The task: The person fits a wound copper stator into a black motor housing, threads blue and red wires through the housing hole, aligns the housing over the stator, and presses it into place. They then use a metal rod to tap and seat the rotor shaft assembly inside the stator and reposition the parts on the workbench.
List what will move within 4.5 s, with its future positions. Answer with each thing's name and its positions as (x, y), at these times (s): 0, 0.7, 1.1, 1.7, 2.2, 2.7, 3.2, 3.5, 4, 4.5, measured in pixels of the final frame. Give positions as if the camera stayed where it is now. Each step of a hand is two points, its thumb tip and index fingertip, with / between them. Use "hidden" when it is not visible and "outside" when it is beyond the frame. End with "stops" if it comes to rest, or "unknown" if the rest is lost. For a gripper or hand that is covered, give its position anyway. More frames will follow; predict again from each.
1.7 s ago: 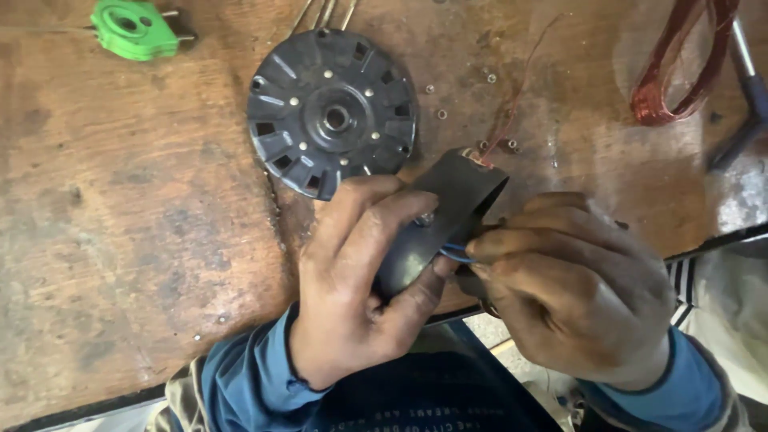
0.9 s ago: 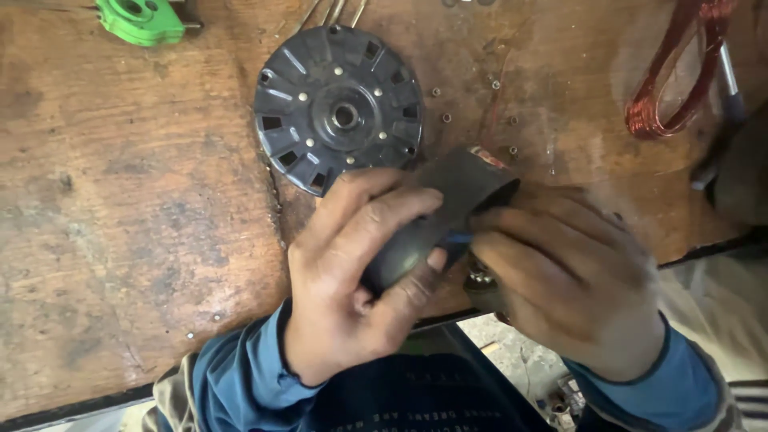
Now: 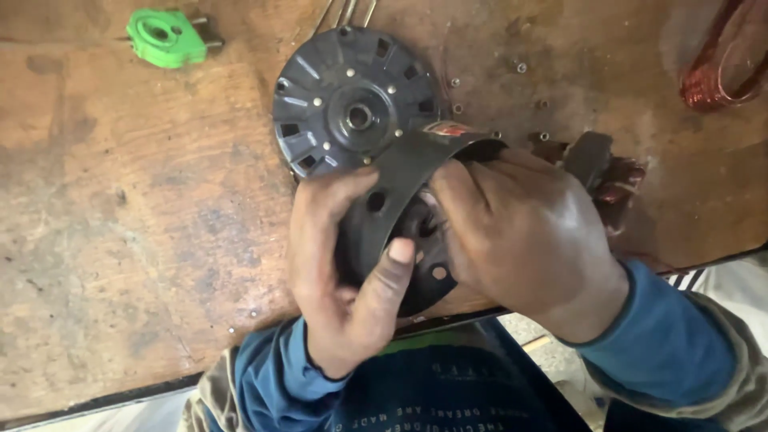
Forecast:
black motor housing with red label: (414, 216) (428, 185) (398, 195) (387, 219) (383, 215) (419, 180) (469, 170) (469, 171) (459, 166) (463, 188)
left hand: (415, 236)/(379, 182) (418, 214)/(416, 182) (382, 213)/(359, 150) (385, 226)/(390, 201) (261, 213)/(250, 174) (399, 262)/(326, 205) (461, 267)/(403, 188) (468, 272)/(412, 192) (459, 264)/(407, 192) (463, 264)/(433, 195)
right hand: (444, 190)/(445, 173) (436, 235)/(444, 235) (421, 226)/(429, 224) (422, 232)/(430, 228) (426, 234)/(412, 207) (446, 208)/(441, 199) (466, 208)/(457, 202) (467, 212)/(456, 204) (466, 219)/(449, 212) (491, 218)/(462, 203)

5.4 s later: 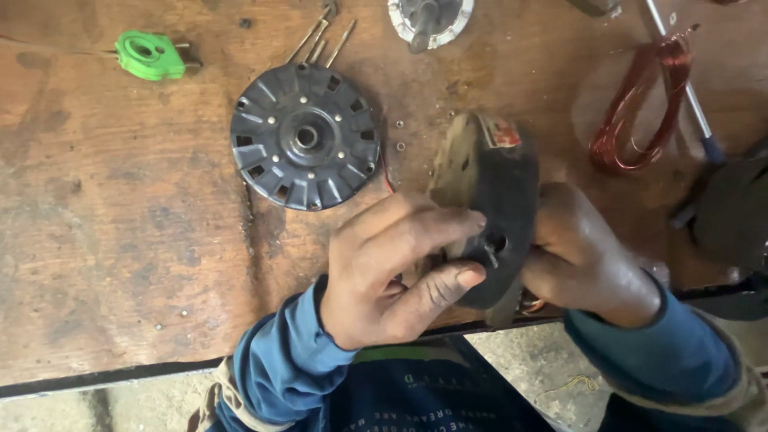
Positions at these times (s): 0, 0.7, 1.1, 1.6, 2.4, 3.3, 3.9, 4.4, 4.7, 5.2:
black motor housing with red label: (487, 206) (471, 189) (479, 193) (545, 181) (552, 226) (543, 224) (542, 216) (565, 208) (571, 208) (552, 201)
copper-wound stator: (509, 294) (509, 294) (475, 278) (537, 246) (569, 236) (584, 193) (605, 175) hidden hidden hidden
blue lead wires: (492, 252) (480, 238) (471, 228) (540, 178) (550, 217) (567, 201) hidden hidden hidden hidden
left hand: (478, 278)/(465, 218) (465, 258)/(474, 219) (474, 228)/(468, 205) (521, 174)/(518, 171) (550, 190)/(534, 206) (579, 188)/(559, 188) (587, 134)/(594, 138) unknown
right hand: (487, 251)/(470, 242) (477, 245)/(454, 245) (495, 290)/(517, 219) (504, 308)/(563, 252) (583, 286)/(604, 242) (564, 249)/(603, 229) (561, 223)/(602, 198) (626, 220)/(646, 207) (621, 209)/(644, 203) (576, 198)/(615, 174)

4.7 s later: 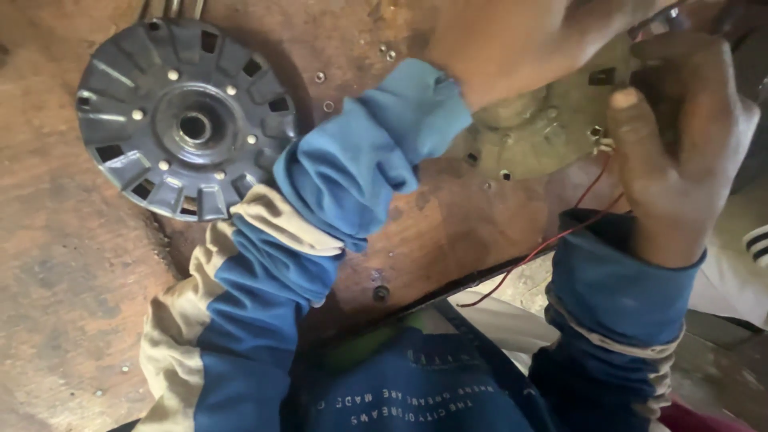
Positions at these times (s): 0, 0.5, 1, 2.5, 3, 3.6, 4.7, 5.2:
black motor housing with red label: (552, 106) (526, 112) (526, 113) (517, 98) (483, 67) (429, 60) (457, 98) (479, 100)
copper-wound stator: hidden hidden hidden hidden hidden (509, 75) (526, 149) (526, 149)
red lead wires: (554, 238) (554, 238) (554, 238) (554, 238) (554, 238) (554, 238) (503, 281) (545, 278)
right hand: (618, 90)/(648, 68) (555, 105)/(603, 48) (612, 90)/(639, 51) (618, 159)/(605, 122) (613, 140)/(580, 98) (561, 123)/(580, 68) (520, 271)/(468, 220) (506, 304)/(471, 274)

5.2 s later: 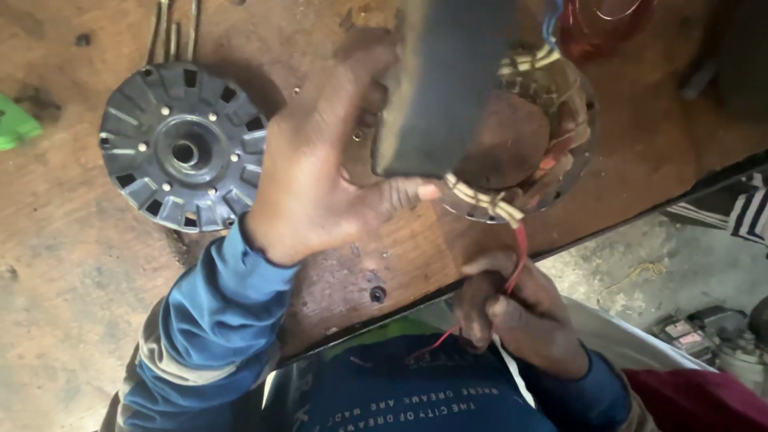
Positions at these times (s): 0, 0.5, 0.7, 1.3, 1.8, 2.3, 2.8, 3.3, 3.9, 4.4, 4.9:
black motor housing with red label: (438, 82) (504, 125) (509, 137) (516, 149) (515, 128) (531, 117) (504, 114) (547, 123) (593, 129) (518, 94) (513, 96)
blue lead wires: (551, 24) (563, 42) (569, 50) (590, 80) (558, 22) stops
red lead wires: (510, 286) (536, 291) (536, 291) (536, 291) (536, 291) (516, 279) (653, 254) (600, 205) (632, 316) (552, 273) (548, 262)
left hand: (446, 191)/(389, 49) (494, 241)/(500, 147) (484, 264)/(502, 159) (466, 238)/(500, 143) (486, 207)/(474, 96) (502, 187)/(516, 48) (495, 190)/(456, 83) (619, 320)/(649, 149) (560, 257)/(645, 116) (447, 178)/(432, 88) (448, 187)/(432, 91)
right hand: (489, 312)/(459, 275) (545, 281)/(530, 266) (649, 191)/(644, 155) (654, 95)/(672, 87) (680, 119)/(708, 90) (474, 358)/(455, 348) outside/(738, 153) (614, 205)/(621, 186) (721, 273)/(678, 229) (571, 204)/(585, 192) (499, 151)/(508, 142)

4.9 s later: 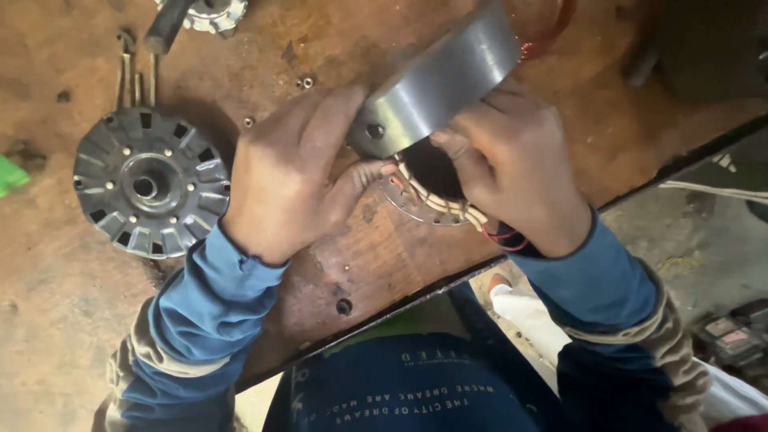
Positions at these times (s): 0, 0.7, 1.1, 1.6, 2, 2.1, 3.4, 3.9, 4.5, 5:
black motor housing with red label: (432, 82) (416, 86) (421, 83) (417, 76) (406, 84) (400, 77) (459, 130) (454, 142) (460, 137) (470, 135)
red lead wires: (506, 240) (506, 235) (505, 237) (504, 234) (473, 162) (477, 164) (501, 295) (501, 295) (458, 278) (521, 286)
left hand: (391, 174)/(354, 86) (381, 172)/(351, 89) (381, 172)/(355, 85) (376, 133)/(353, 80) (367, 123)/(357, 117) (373, 142)/(374, 130) (414, 93)/(417, 45) (420, 119)/(405, 46) (392, 83)/(369, 29) (423, 108)/(419, 42)
right hand: (434, 135)/(444, 127) (452, 130)/(451, 124) (437, 130)/(434, 120) (408, 135)/(401, 135) (559, 129)/(561, 98) (592, 123)/(599, 98) (557, 184)/(582, 114) (538, 214)/(597, 159) (435, 309)/(434, 288) (495, 327)/(496, 311)

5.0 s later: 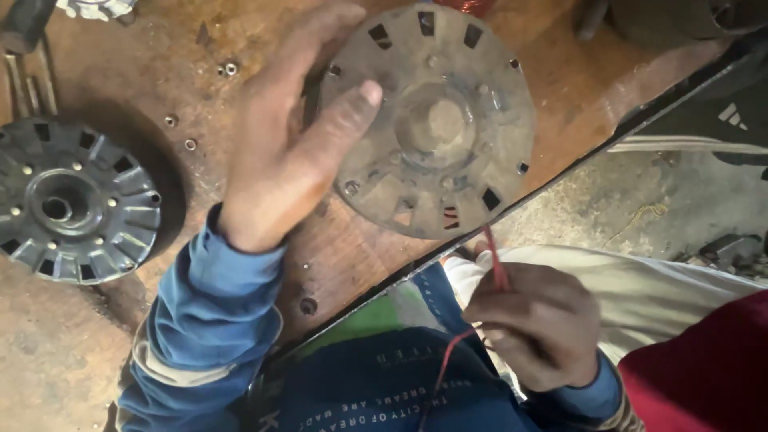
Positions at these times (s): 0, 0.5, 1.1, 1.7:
black motor housing with red label: (428, 120) (432, 132) (422, 125) (412, 157)
red lead wires: (497, 278) (503, 279) (493, 220) (510, 284)
left hand: (371, 93)/(358, 13) (370, 106)/(351, 35) (361, 112)/(336, 55) (343, 121)/(342, 66)
right hand: (474, 323)/(474, 306) (508, 325)/(505, 319) (496, 228)/(502, 204) (467, 13)/outside

